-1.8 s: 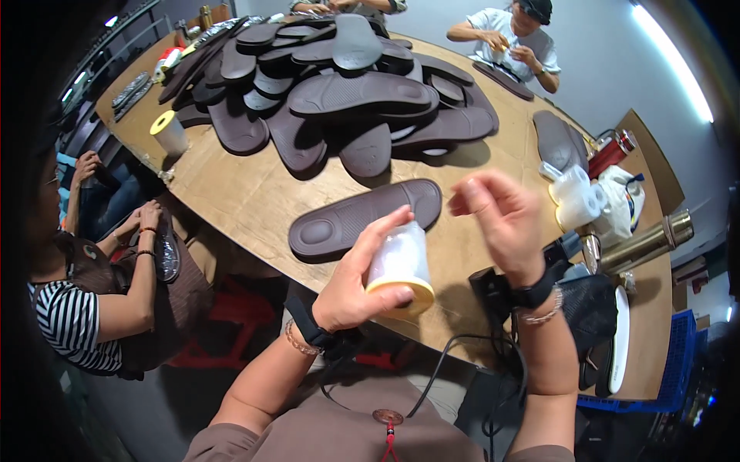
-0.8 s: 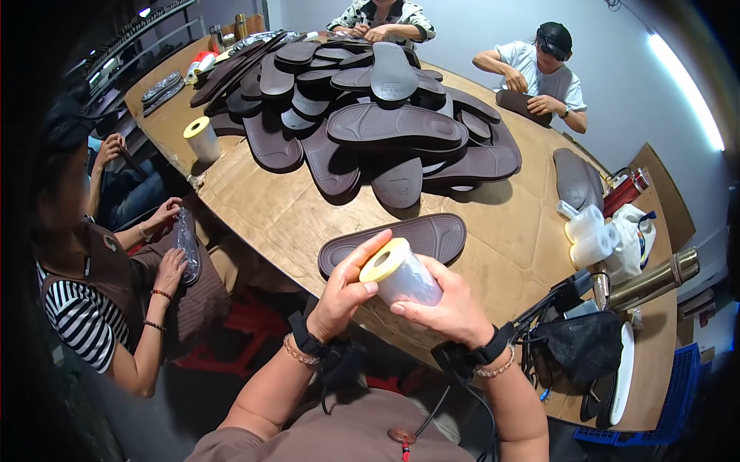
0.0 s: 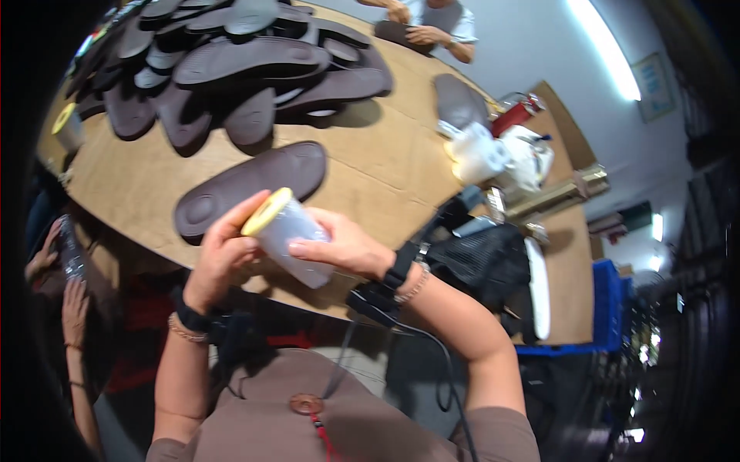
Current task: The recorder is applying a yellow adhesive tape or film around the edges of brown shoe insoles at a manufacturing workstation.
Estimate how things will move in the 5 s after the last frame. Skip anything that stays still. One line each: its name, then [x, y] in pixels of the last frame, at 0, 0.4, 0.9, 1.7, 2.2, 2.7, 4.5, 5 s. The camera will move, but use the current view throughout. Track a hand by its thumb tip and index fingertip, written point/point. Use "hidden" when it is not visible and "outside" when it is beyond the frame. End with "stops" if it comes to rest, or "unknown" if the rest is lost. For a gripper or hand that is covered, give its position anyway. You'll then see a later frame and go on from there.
roll of clear masking film with yellow tape edge: [289, 237] [313, 217] [321, 201] [297, 221] [303, 237] stops
left hand: [254, 242]/[266, 196] [276, 276]/[283, 209] [391, 430]/[409, 424] [140, 204]/[150, 141] [165, 209]/[179, 147] [183, 202]/[198, 135] unknown
right hand: [293, 250]/[283, 229] [311, 220]/[296, 207] [323, 203]/[311, 192] [292, 249]/[299, 210] [527, 216]/[578, 121] unknown

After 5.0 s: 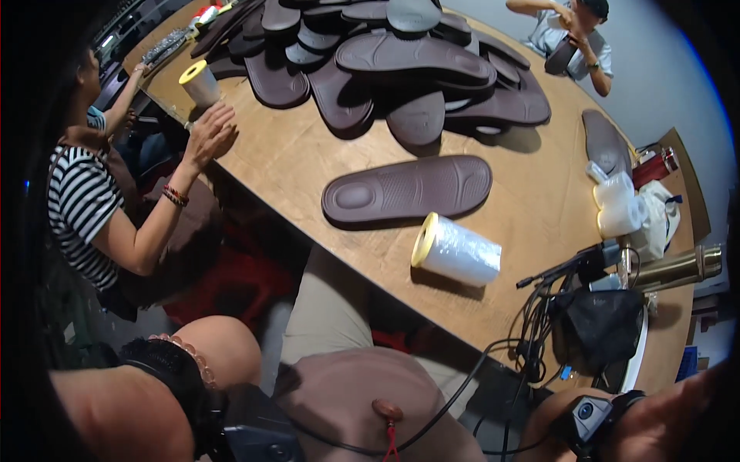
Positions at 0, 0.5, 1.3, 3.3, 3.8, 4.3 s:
roll of clear masking film with yellow tape edge: [457, 251] [457, 251] [454, 237] [466, 250] [467, 274] [462, 259]

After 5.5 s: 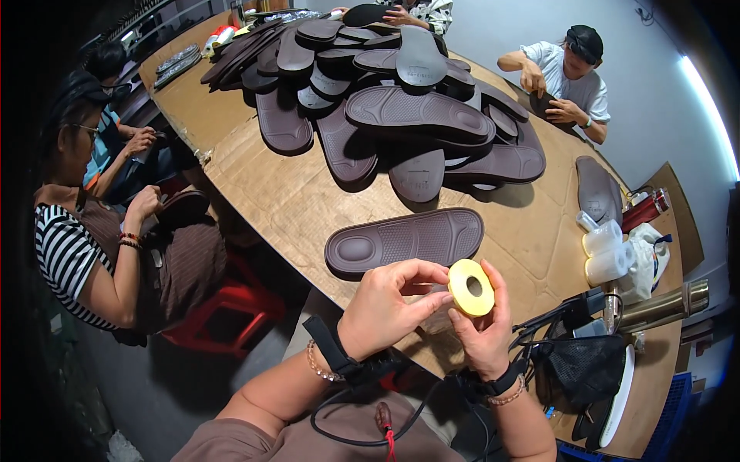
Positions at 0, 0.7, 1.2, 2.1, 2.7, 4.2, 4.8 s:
roll of clear masking film with yellow tape edge: [468, 296] [468, 296] [467, 314] [470, 329] [461, 332] [444, 338] [445, 333]
left hand: [446, 295]/[445, 275] [440, 292]/[441, 279] [444, 289]/[447, 293] [433, 281]/[432, 287] [427, 277]/[427, 282] [400, 272]/[397, 215] [388, 275]/[429, 210]
right hand: [447, 310]/[482, 261] [444, 314]/[482, 261] [456, 316]/[481, 271] [467, 315]/[473, 284] [468, 302]/[471, 291] [446, 294]/[439, 296] [448, 286]/[442, 288]

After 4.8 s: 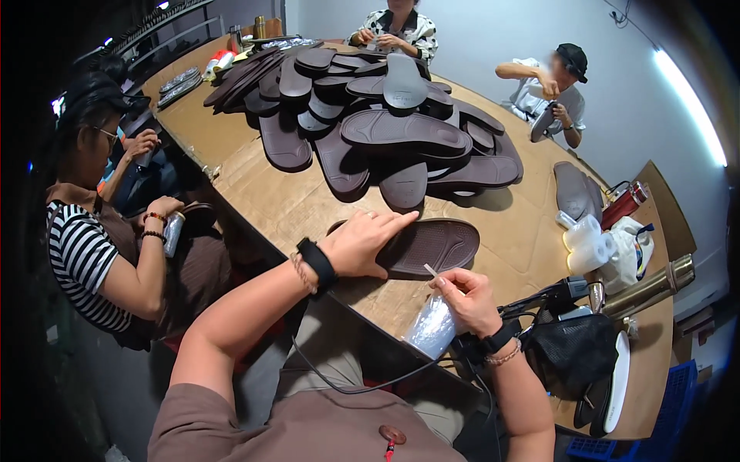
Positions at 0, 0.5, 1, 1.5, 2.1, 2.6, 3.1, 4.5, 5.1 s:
roll of clear masking film with yellow tape edge: [436, 323] [450, 333] [458, 334] [434, 336] [424, 335] [422, 330] [453, 320] stops
brown shoe insole: [402, 248] [397, 273] [387, 265] [383, 261] [380, 261] [386, 260] stops
left hand: [382, 275]/[415, 215] [389, 293]/[402, 251] [388, 273]/[412, 258] [389, 274]/[409, 256] [410, 275]/[404, 270] [410, 269]/[403, 264] [410, 264]/[407, 258] [418, 265]/[410, 267] [415, 273]/[407, 271]
right hand: [435, 280]/[431, 283] [457, 293]/[456, 294] [470, 294]/[470, 292] [440, 298]/[442, 294] [430, 304]/[432, 288] [432, 335]/[434, 290] [463, 307]/[462, 283] [456, 307]/[455, 281] [451, 301]/[456, 282]

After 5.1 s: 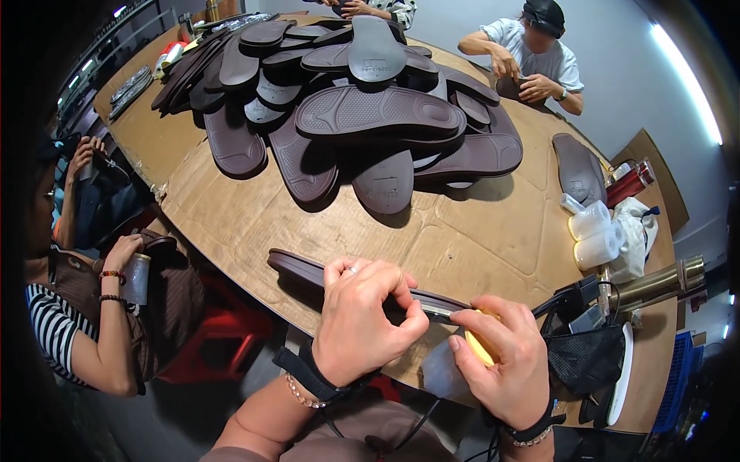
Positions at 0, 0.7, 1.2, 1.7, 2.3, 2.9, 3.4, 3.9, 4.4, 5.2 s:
left hand: [408, 307]/[398, 308] [413, 307]/[401, 309] [412, 307]/[400, 307] [410, 306]/[400, 304] [389, 293]/[390, 283] [417, 308]/[410, 289] [410, 317]/[408, 297] [410, 320]/[407, 302] [411, 320]/[410, 304] [387, 320]/[438, 320]

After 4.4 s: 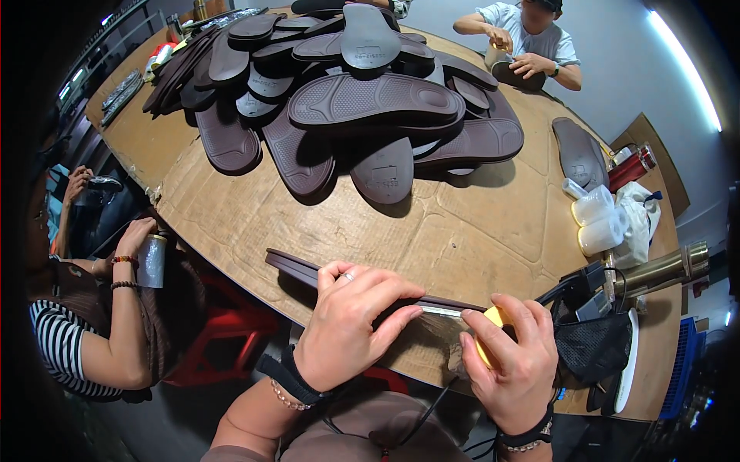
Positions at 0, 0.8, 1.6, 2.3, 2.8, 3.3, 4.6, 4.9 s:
roll of clear masking film with yellow tape edge: [478, 349] [479, 348] [476, 360] [474, 359] [492, 350] [512, 344] [528, 327] [519, 334]
brown shoe insole: [376, 292] [375, 296] [378, 301] [384, 296] [393, 303] [414, 324] [403, 367] [404, 375]
left hand: [416, 313]/[415, 297] [391, 313]/[444, 312] [380, 321]/[437, 322] [373, 311]/[428, 308] [396, 331]/[436, 244] [433, 366]/[475, 279] [428, 385]/[437, 293] [419, 397]/[441, 307]
right hand: [468, 340]/[472, 315] [464, 341]/[474, 315] [477, 332]/[495, 317] [479, 324]/[488, 305] [489, 321]/[493, 289] [493, 345]/[512, 290] [484, 338]/[523, 300] [471, 357]/[507, 308]

